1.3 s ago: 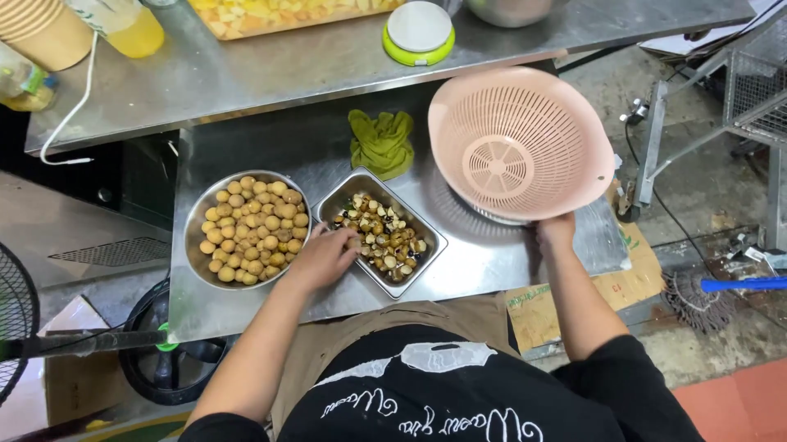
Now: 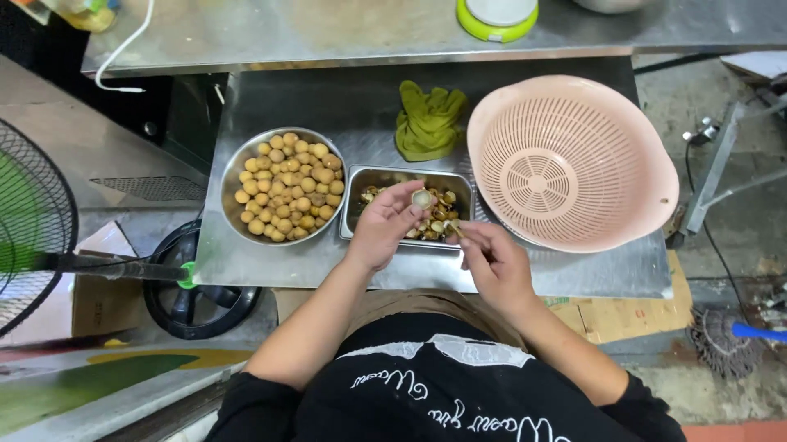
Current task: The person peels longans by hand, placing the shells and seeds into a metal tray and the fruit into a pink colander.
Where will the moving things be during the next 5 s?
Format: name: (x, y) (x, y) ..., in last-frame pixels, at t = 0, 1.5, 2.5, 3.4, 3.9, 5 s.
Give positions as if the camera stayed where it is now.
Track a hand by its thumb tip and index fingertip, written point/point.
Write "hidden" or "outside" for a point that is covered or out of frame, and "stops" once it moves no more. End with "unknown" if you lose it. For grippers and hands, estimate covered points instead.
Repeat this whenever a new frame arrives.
thin peeling tool: (456, 228) hidden hidden (429, 211) (425, 212) (433, 194)
longan fruit: (422, 199) (405, 215) (407, 210) (415, 210) (411, 207) (416, 200)
left hand: (416, 208)/(420, 185) (397, 202)/(414, 208) (399, 191)/(408, 216) (408, 194)/(409, 210) (407, 189)/(410, 215) (417, 205)/(417, 191)
right hand: (465, 247)/(464, 226) (420, 224)/(423, 217) (421, 216)/(421, 211) (427, 214)/(428, 210) (432, 208)/(427, 213) (425, 200)/(426, 195)

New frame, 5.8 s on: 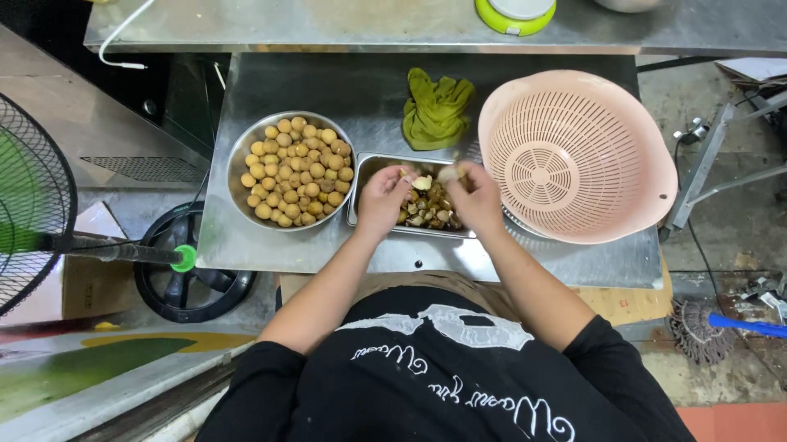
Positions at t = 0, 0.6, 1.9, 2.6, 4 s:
thin peeling tool: (457, 163) (424, 263) (512, 210) hidden (413, 202)
longan fruit: (448, 176) (538, 180) stops
longan fruit: hidden hidden (389, 183) (394, 186) (403, 198)
left hand: (412, 181)/(411, 170) (296, 182)/(295, 171) (378, 180)/(395, 175) (391, 187)/(402, 183) (398, 198)/(407, 190)
right hand: (445, 177)/(447, 170) (423, 276)/(420, 266) (418, 204)/(393, 172) (417, 204)/(399, 179) (416, 211)/(423, 208)

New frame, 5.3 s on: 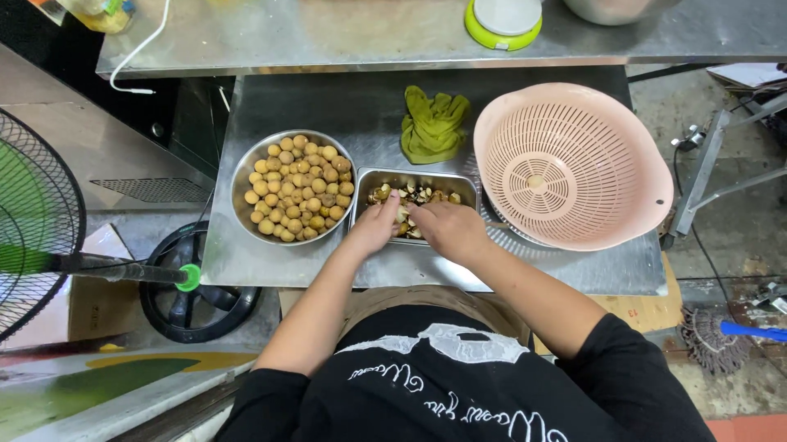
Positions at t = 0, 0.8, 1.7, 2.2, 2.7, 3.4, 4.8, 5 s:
thin peeling tool: hidden (415, 216) (435, 186) (433, 194) (488, 180) (484, 181) (528, 213) (516, 215)
longan fruit: (402, 214) (407, 208) (412, 200) (410, 198) (464, 177) (549, 169) stops
left hand: (394, 194)/(400, 221) (394, 191)/(404, 220) (402, 202)/(411, 188) (410, 208)/(409, 190) (406, 212)/(391, 183) (303, 168)/(293, 152) (392, 186)/(414, 189) (391, 189)/(412, 191)
right hand: (415, 221)/(411, 209) (420, 214)/(419, 226) (426, 194)/(425, 193) (420, 205)/(419, 187) (471, 182)/(476, 170) (487, 190)/(482, 177) (430, 212)/(404, 181) (430, 211)/(401, 181)

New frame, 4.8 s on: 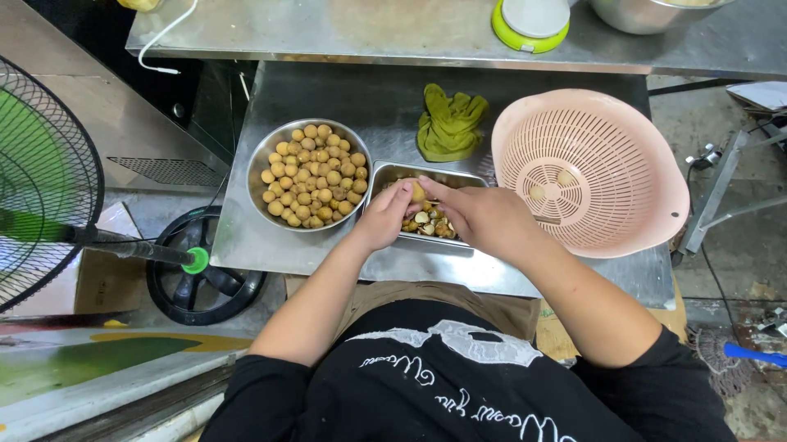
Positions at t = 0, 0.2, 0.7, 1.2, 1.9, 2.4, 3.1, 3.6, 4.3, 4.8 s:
thin peeling tool: (544, 220) (530, 221) (469, 206) (423, 195) (427, 205) hidden hidden (427, 222) (438, 193) (449, 188)
longan fruit: (416, 192) (414, 194) (423, 214) (427, 218) (414, 197) (410, 212) (414, 218) (423, 217) (430, 197) (429, 196)
left hand: (407, 185)/(427, 190) (405, 188)/(426, 191) (413, 208)/(430, 220) (414, 212)/(431, 224) (401, 190)/(419, 195) (407, 188)/(414, 219) (411, 191)/(408, 230) (412, 188)/(422, 220) (423, 204)/(426, 188) (417, 194)/(426, 183)
right hand: (444, 213)/(421, 180) (444, 212)/(418, 180) (444, 202)/(433, 186) (428, 201)/(412, 197) (433, 215)/(430, 211) (428, 226)/(427, 217) (433, 229)/(429, 224) (431, 215)/(426, 226) (435, 202)/(432, 192) (443, 201)/(443, 200)

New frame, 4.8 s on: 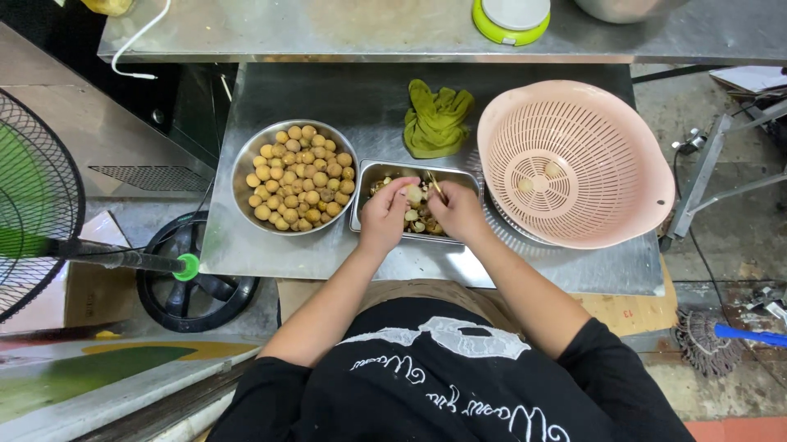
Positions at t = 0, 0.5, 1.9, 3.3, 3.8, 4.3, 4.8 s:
thin peeling tool: (435, 184) (418, 198) (477, 187) (523, 212) (469, 204) (429, 198) (411, 195)
longan fruit: (413, 194) (395, 206) (560, 181) stops
left hand: (403, 192)/(412, 181) (407, 198)/(409, 187) (269, 182)/(264, 162) (386, 187)/(398, 175) (392, 186)/(401, 175) (391, 201)/(398, 179) (397, 196)/(398, 174)
right hand: (430, 198)/(430, 197) (409, 209)/(405, 188) (467, 204)/(473, 187) (423, 207)/(396, 174) (416, 199)/(397, 174) (434, 208)/(435, 191) (419, 205)/(413, 199)

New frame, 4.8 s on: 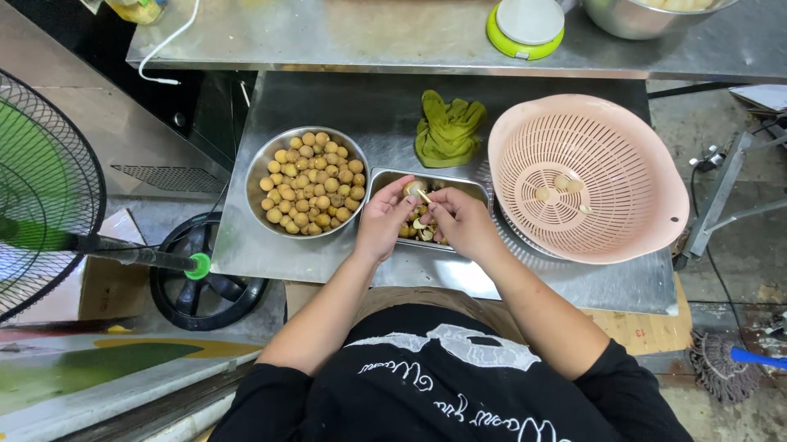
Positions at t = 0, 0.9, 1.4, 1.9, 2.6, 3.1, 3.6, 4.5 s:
thin peeling tool: (425, 198) (421, 208) (423, 209) (425, 209) (425, 217) (426, 218) (443, 200) (449, 194)
longan fruit: (414, 190) (412, 208) (414, 214) (417, 208) (415, 212) (416, 212) (418, 204) (422, 194)
left hand: (412, 199)/(413, 177) (403, 203)/(413, 203) (410, 193)/(411, 216) (405, 191)/(417, 208) (408, 192)/(409, 219) (410, 189)/(422, 222) (411, 201)/(420, 198) (416, 201)/(416, 185)
right hand: (433, 208)/(428, 202) (429, 217)/(424, 207) (429, 224)/(435, 225) (432, 215)/(427, 205) (427, 219)/(429, 221) (432, 214)/(427, 227) (436, 205)/(436, 211) (433, 206)/(438, 196)

